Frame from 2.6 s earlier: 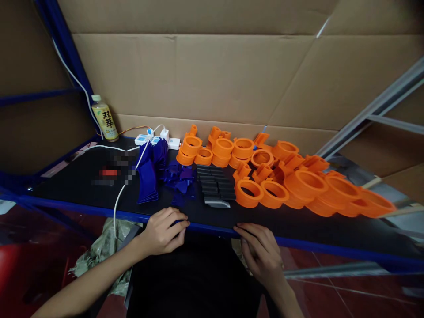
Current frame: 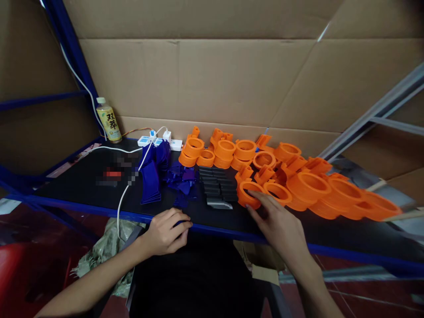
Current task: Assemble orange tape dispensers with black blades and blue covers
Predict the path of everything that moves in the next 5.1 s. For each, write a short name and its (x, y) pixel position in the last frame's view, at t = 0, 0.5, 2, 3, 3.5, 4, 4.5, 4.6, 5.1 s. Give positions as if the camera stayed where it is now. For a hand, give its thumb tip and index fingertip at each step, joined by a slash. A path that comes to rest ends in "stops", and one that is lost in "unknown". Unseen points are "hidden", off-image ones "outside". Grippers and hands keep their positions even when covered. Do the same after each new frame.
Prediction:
orange tape dispenser body: (249, 190) (254, 184) (191, 258) (200, 231) (196, 227) (194, 228) (198, 225) (200, 225) (202, 230)
serrated metal blade: hidden hidden (215, 205) (210, 189) (203, 183) (203, 183) (197, 181) (195, 180) (200, 184)
black plastic roller: hidden hidden hidden hidden hidden (215, 178) (216, 175) (211, 181) (200, 189)
left hand: (184, 227)/(191, 226) (184, 227)/(192, 225) (195, 223)/(196, 214) (208, 200)/(207, 193) (200, 194)/(201, 186) (198, 194)/(200, 188) (197, 191)/(197, 187) (198, 192)/(196, 187) (202, 199)/(199, 190)
right hand: (252, 202)/(251, 190) (256, 199)/(253, 190) (224, 204)/(222, 204) (218, 192)/(215, 190) (217, 185)/(208, 176) (216, 177)/(209, 174) (218, 175)/(216, 169) (218, 182)/(216, 177) (210, 195)/(203, 193)

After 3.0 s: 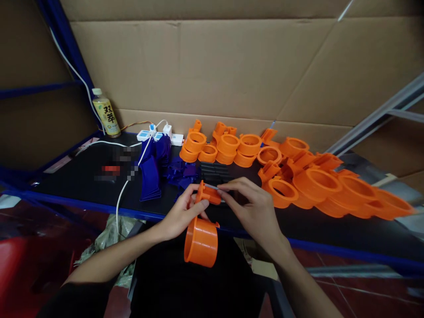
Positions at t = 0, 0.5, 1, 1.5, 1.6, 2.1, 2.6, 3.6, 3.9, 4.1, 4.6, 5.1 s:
orange tape dispenser body: (201, 231) (197, 226) (196, 228) (200, 224) (202, 225) (203, 230) (188, 237) (190, 238) (192, 232) (193, 230) (188, 233) (185, 236)
serrated metal blade: (212, 187) (205, 180) (205, 181) (199, 178) (196, 177) (202, 181) (201, 186) (199, 187) (192, 181) (189, 179) (193, 182) (195, 184)
black plastic roller: hidden hidden (218, 175) (219, 172) (214, 179) (201, 187) (199, 192) (199, 194) (193, 188) (191, 186) (195, 188) (197, 190)
small blue side cap: hidden hidden hidden hidden hidden hidden hidden (187, 168) (204, 164) (206, 183) (206, 192) (207, 194)
left hand: (210, 199)/(209, 191) (201, 192)/(202, 183) (200, 192)/(202, 185) (199, 189)/(199, 184) (199, 190)/(198, 184) (204, 198)/(200, 187) (198, 192)/(198, 191) (200, 192)/(198, 192) (192, 185)/(192, 186) (191, 184)/(193, 184) (192, 188)/(193, 189) (193, 189)/(195, 190)
right hand: (221, 190)/(217, 188) (220, 182)/(211, 173) (218, 174)/(211, 171) (221, 172)/(219, 166) (221, 180)/(219, 174) (212, 193)/(205, 191) (202, 174)/(195, 162) (186, 166)/(185, 167) (207, 167)/(205, 168) (210, 189)/(208, 185) (207, 202)/(204, 183) (207, 202)/(205, 184)

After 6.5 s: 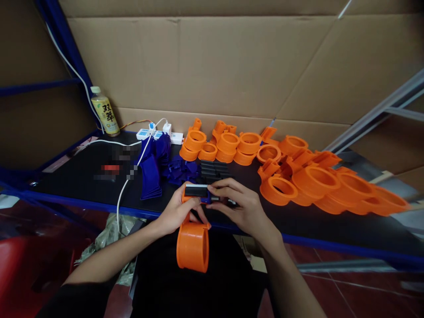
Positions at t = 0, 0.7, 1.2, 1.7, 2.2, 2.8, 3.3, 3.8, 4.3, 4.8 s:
orange tape dispenser body: (193, 237) (188, 235) (190, 251) (175, 268) (199, 271) (192, 240) (192, 240) (190, 239) (188, 242) (198, 237)
serrated metal blade: (196, 185) (191, 185) (181, 187) (209, 217) (212, 216) hidden hidden hidden hidden hidden
black plastic roller: (196, 191) (191, 191) (182, 195) (206, 224) (210, 223) hidden hidden hidden hidden hidden
small blue side cap: (208, 197) (206, 197) (197, 198) (215, 239) (221, 237) (185, 194) (186, 195) (194, 193) (180, 190) (181, 197)
long blue plastic cover: hidden hidden (150, 172) (150, 172) (158, 159) (209, 206) (222, 197) (224, 195) (220, 211) (219, 212)
left hand: (203, 196)/(198, 192) (178, 189)/(205, 184) (168, 194)/(195, 184) (197, 207)/(216, 219) (203, 213)/(220, 214) (183, 199)/(182, 185) (181, 196)/(180, 188) (189, 193)/(185, 180) (176, 185)/(193, 181) (189, 199)/(189, 177)
right hand: (212, 204)/(208, 193) (220, 207)/(213, 197) (213, 196)/(202, 189) (163, 162)/(170, 167) (164, 151)/(168, 156) (216, 211)/(218, 206) (221, 205)/(220, 192) (221, 204)/(216, 181) (214, 218)/(205, 190) (216, 221)/(206, 192)

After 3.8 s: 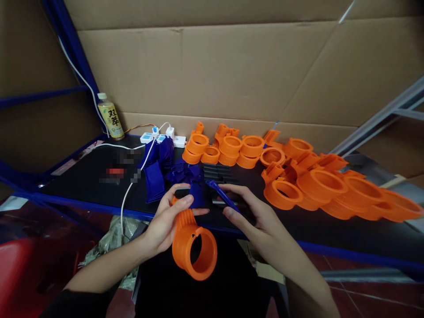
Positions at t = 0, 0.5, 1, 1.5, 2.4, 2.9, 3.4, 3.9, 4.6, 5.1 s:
orange tape dispenser body: (193, 243) (191, 247) (201, 241) (211, 244) (210, 250) (202, 230) (203, 231) (203, 220) (252, 210) (262, 195)
serrated metal blade: hidden hidden hidden hidden (180, 207) (186, 227) (190, 226) (189, 212) hidden hidden
small blue side cap: (197, 196) (183, 193) (184, 201) (184, 203) (188, 227) (196, 253) (197, 252) (196, 235) (236, 169) (251, 166)
long blue plastic cover: (227, 199) (222, 215) (222, 216) (222, 218) (226, 227) (229, 240) (226, 239) (222, 229) (257, 186) (267, 176)
left hand: (191, 196)/(188, 184) (179, 188)/(196, 185) (191, 203)/(191, 180) (192, 202)/(187, 184) (203, 232)/(187, 187) (211, 259)/(199, 198) (208, 259)/(206, 203) (210, 250)/(201, 194) (192, 201)/(193, 179) (196, 201)/(204, 192)
right hand: (224, 208)/(218, 185) (217, 222)/(208, 193) (219, 225)/(209, 196) (218, 230)/(208, 199) (224, 244)/(210, 211) (220, 222)/(216, 211) (220, 221)/(218, 211) (218, 209)/(213, 206) (246, 225)/(265, 190) (255, 201)/(274, 176)

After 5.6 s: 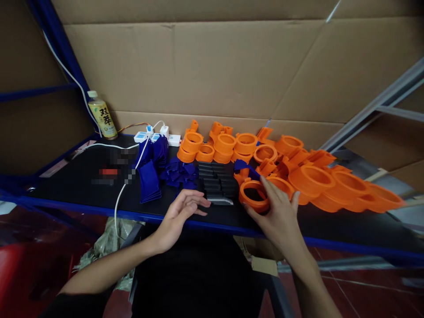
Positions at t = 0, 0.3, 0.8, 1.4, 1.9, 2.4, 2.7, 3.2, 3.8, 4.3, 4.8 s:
orange tape dispenser body: (252, 192) (252, 191) (252, 192) (252, 192) (252, 192) (252, 186) (248, 182) stops
orange tape dispenser body: (278, 184) (278, 184) (281, 184) (280, 176) (199, 227) (196, 231) (195, 229) (191, 228) (185, 232) (186, 231) (193, 236)
small blue side cap: (240, 165) (241, 166) (242, 166) (242, 166) (242, 166) (240, 162) (236, 160) stops
long blue plastic cover: (254, 175) (258, 178) (258, 178) (258, 178) (258, 178) (255, 171) (250, 167) stops
left hand: (196, 202)/(204, 194) (198, 204)/(206, 196) (201, 205)/(209, 200) (203, 209)/(213, 198) (189, 191)/(202, 185) (191, 193)/(203, 195) (191, 193)/(204, 193) (181, 185)/(198, 194) (188, 189)/(194, 191) (191, 188)/(196, 190) (199, 196)/(196, 193)
right hand: (246, 198)/(261, 175) (254, 196)/(273, 173) (279, 198)/(275, 192) (286, 207)/(280, 190) (245, 208)/(261, 180) (247, 193)/(256, 174) (245, 190)/(251, 171) (245, 191)/(246, 171) (224, 202)/(218, 202) (224, 200)/(221, 201) (229, 197)/(227, 195)

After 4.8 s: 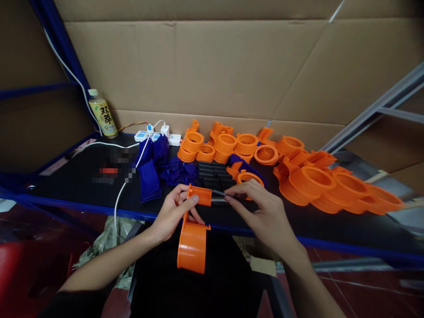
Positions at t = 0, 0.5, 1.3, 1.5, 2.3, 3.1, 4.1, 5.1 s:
orange tape dispenser body: (193, 236) (195, 243) (191, 240) (191, 239) (198, 234) (184, 236) (186, 232) (183, 237)
serrated metal blade: (220, 193) (208, 196) (205, 192) (205, 192) (199, 185) (190, 184) (185, 182) (191, 186)
black plastic roller: hidden hidden (226, 176) (225, 175) (202, 190) (191, 190) (189, 187) (194, 191)
small blue side cap: hidden hidden hidden hidden hidden hidden (199, 187) (203, 197)
left hand: (199, 195)/(195, 192) (206, 206)/(200, 199) (201, 196)/(198, 195) (201, 196)/(199, 194) (199, 193)/(197, 189) (192, 191)/(194, 189) (186, 185)/(188, 184) (192, 188)/(191, 189)
right hand: (229, 197)/(227, 195) (215, 199)/(211, 198) (228, 173)/(223, 173) (228, 174)/(222, 172) (210, 194)/(207, 188) (210, 182)/(200, 175) (204, 191)/(200, 181) (206, 204)/(201, 190)

